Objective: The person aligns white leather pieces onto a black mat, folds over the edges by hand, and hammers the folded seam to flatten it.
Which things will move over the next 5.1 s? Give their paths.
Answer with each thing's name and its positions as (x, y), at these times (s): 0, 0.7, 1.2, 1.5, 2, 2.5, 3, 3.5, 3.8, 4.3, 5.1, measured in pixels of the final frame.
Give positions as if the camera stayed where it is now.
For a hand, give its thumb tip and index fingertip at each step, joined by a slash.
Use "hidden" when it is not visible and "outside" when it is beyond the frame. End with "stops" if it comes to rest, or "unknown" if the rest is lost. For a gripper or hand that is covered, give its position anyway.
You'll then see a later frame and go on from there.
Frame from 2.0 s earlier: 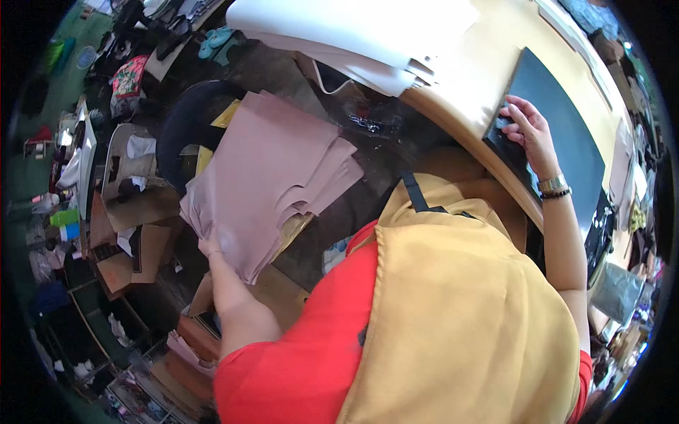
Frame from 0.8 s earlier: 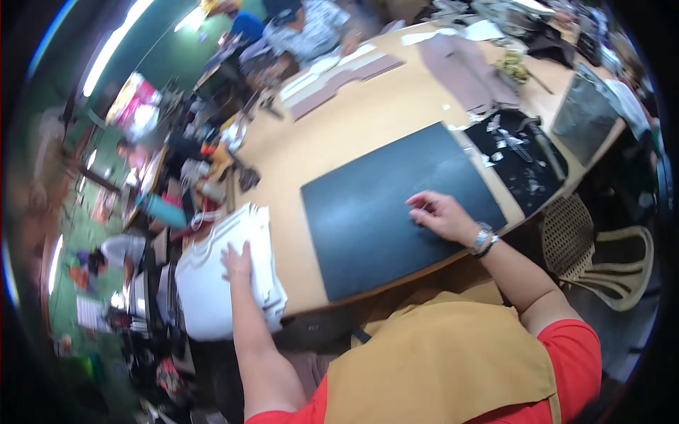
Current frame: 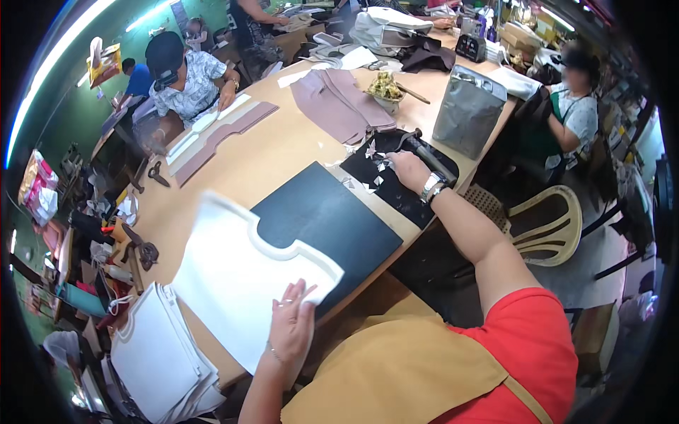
white leather piece with notched edge: (242, 284) (265, 285) (267, 287) (267, 288) (268, 288) (268, 289) (268, 289) (285, 293) (304, 293) (315, 288) (316, 293)
small black snips: (384, 161) (336, 226) (338, 233) (336, 244) (333, 242) (327, 243) (339, 208) (327, 234) (374, 170) (278, 254) (280, 259)
left hand: (292, 304)/(295, 287) (342, 315)/(342, 292) (349, 316)/(346, 294) (348, 316)/(347, 293) unknown
right hand: (389, 166)/(386, 160) (332, 209)/(325, 226) (333, 228)/(340, 242) (330, 237)/(346, 252) (330, 236)/(347, 249) (326, 239)/(339, 252) (334, 215)/(345, 222) (332, 237)/(331, 228) (363, 173)/(375, 167) (282, 252)/(285, 254) (284, 257)/(299, 268)

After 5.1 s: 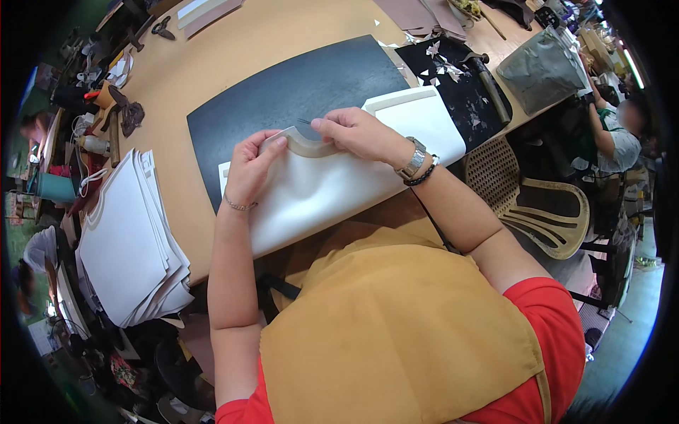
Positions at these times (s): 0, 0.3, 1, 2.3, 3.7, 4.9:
white leather piece with notched edge: (334, 180) (333, 181) (331, 183) (257, 162) (264, 157) hidden
small black snips: (312, 125) (303, 136) (296, 132) (417, 60) (361, 134) (352, 132)
left hand: (284, 141)/(290, 135) (283, 139)/(289, 135) (282, 138)/(289, 134) (220, 85)/(213, 54) (340, 239)/(354, 199) unknown
right hand: (312, 125)/(324, 144) (301, 137)/(318, 149) (301, 134)/(316, 146) (412, 65)/(417, 58) (344, 131)/(364, 147) (343, 130)/(366, 142)

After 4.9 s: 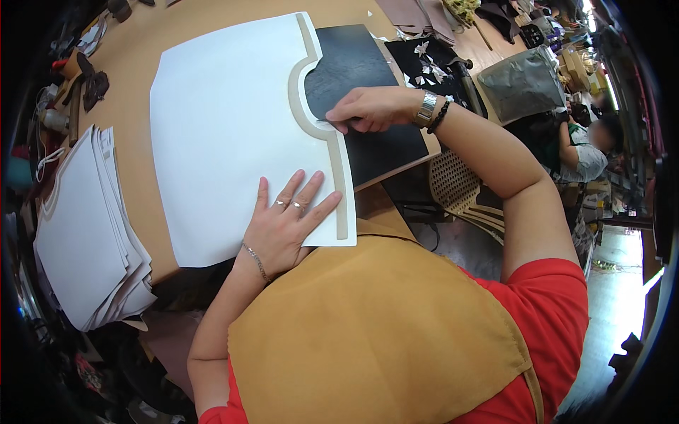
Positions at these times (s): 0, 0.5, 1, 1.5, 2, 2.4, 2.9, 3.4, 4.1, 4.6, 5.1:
white leather piece with notched edge: hidden hidden (239, 139) (235, 141) (242, 110) (237, 133) (237, 135) (238, 134) (238, 136) (235, 137) (264, 136)
small black snips: (335, 121) (334, 120) (332, 118) (327, 120) (360, 101) (354, 95) (342, 87) (344, 90) (348, 92) (361, 90) (436, 74)
right hand: (327, 117)/(349, 132) (321, 116)/(342, 131) (317, 113)/(340, 128) (315, 113)/(337, 126) (349, 88)/(351, 111) (345, 87)/(353, 109) (333, 82)/(342, 102) (334, 83)/(346, 104) (334, 84)/(347, 106) (350, 80)/(358, 102) (396, 79)/(398, 66)

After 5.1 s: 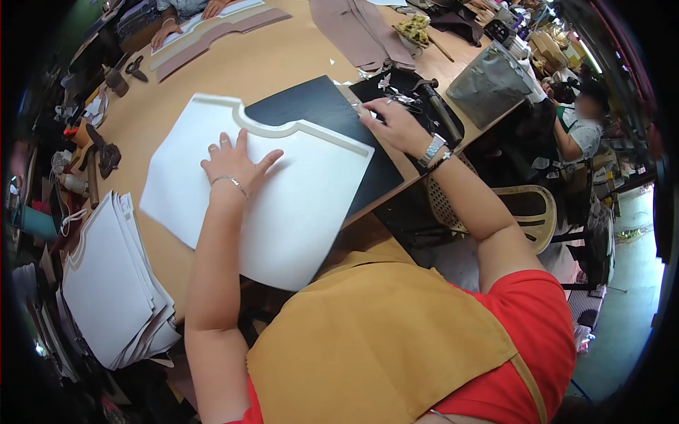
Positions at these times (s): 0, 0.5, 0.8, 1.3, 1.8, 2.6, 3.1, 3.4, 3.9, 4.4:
white leather piece with notched edge: (260, 191) (299, 226) (304, 216) (300, 212) (297, 212) (291, 219) (291, 220) (284, 228) (289, 213) (290, 204)
wooden-handled hammer: (439, 106) (439, 106) (439, 106) (439, 106) (440, 103) (346, 142) (322, 151) (308, 149) (325, 133) (328, 139)
left hand: (281, 151)/(240, 128) (291, 223)/(252, 216) (317, 153)/(310, 140) (322, 153)/(322, 144) (314, 160)/(318, 149) (290, 174)/(290, 166) (281, 189)/(270, 167) (279, 206)/(259, 192) (282, 182)/(265, 179) (285, 162)/(273, 157)
right hand: (364, 120)/(366, 106) (353, 145)/(344, 131) (346, 144)/(337, 131) (343, 146)/(337, 141) (437, 110)/(446, 104) (365, 161)/(374, 157) (345, 169)/(354, 162) (332, 169)/(341, 159) (346, 158)/(357, 152) (343, 158)/(356, 154)

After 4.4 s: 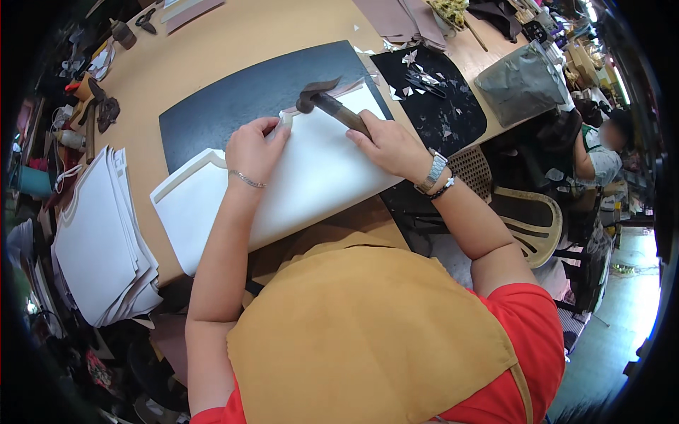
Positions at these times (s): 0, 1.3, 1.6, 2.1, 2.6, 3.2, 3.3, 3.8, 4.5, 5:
white leather piece with notched edge: (286, 175) (286, 183) (285, 186) (286, 187) (288, 186) (327, 150) (328, 149) (330, 150) (326, 151) (324, 155)
wooden-handled hammer: (336, 109) (310, 110) (310, 114) (305, 122) (301, 122) (317, 93) (319, 92) (310, 100) (310, 129) (298, 131)
left hand: (286, 128)/(274, 122) (284, 141)/(277, 132) (273, 149)/(270, 143) (265, 156)/(266, 147) (258, 166)/(257, 156) (280, 130)/(267, 123) (279, 139)/(268, 129) (279, 147)/(277, 138) (272, 160)/(263, 154) (268, 165)/(266, 158)
right hand: (350, 133)/(366, 129) (338, 134)/(352, 123) (337, 134)/(352, 123) (337, 138)/(352, 124) (329, 140)/(347, 130) (339, 115)/(353, 110) (341, 116)/(355, 112) (334, 123)/(348, 115) (335, 151)/(350, 143) (328, 154)/(345, 141)

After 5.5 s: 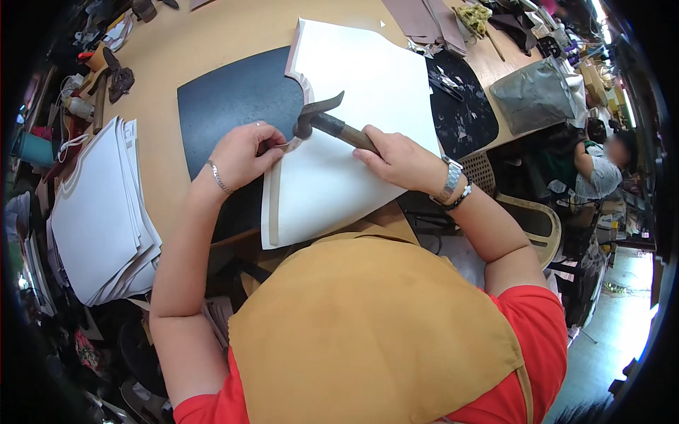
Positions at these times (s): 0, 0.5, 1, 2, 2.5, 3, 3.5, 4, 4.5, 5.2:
white leather piece with notched edge: (345, 136) (344, 138) (345, 132) (344, 126) (344, 127) (342, 128) (341, 124) (341, 127) (345, 130) (133, 297)
wooden-handled hammer: (336, 127) (334, 126) (323, 137) (319, 113) (302, 106) (301, 118) (295, 133) (287, 148) (441, 70) hidden
left hand: (278, 151)/(279, 141) (277, 154)/(278, 148) (281, 165)/(274, 149) (269, 138)/(262, 130) (266, 144)/(267, 128) (259, 165)/(256, 149) (254, 185)/(252, 172) (249, 202)/(245, 195) (286, 252)/(288, 247) (97, 359)/(89, 337)
right hand: (357, 153)/(372, 146) (357, 150)/(370, 142) (349, 156)/(364, 145) (339, 137)/(353, 131) (319, 127)/(335, 122) (321, 140)/(337, 133) (317, 156)/(332, 146) (309, 172)/(325, 158) (434, 84)/(442, 76) (366, 95)/(366, 79)

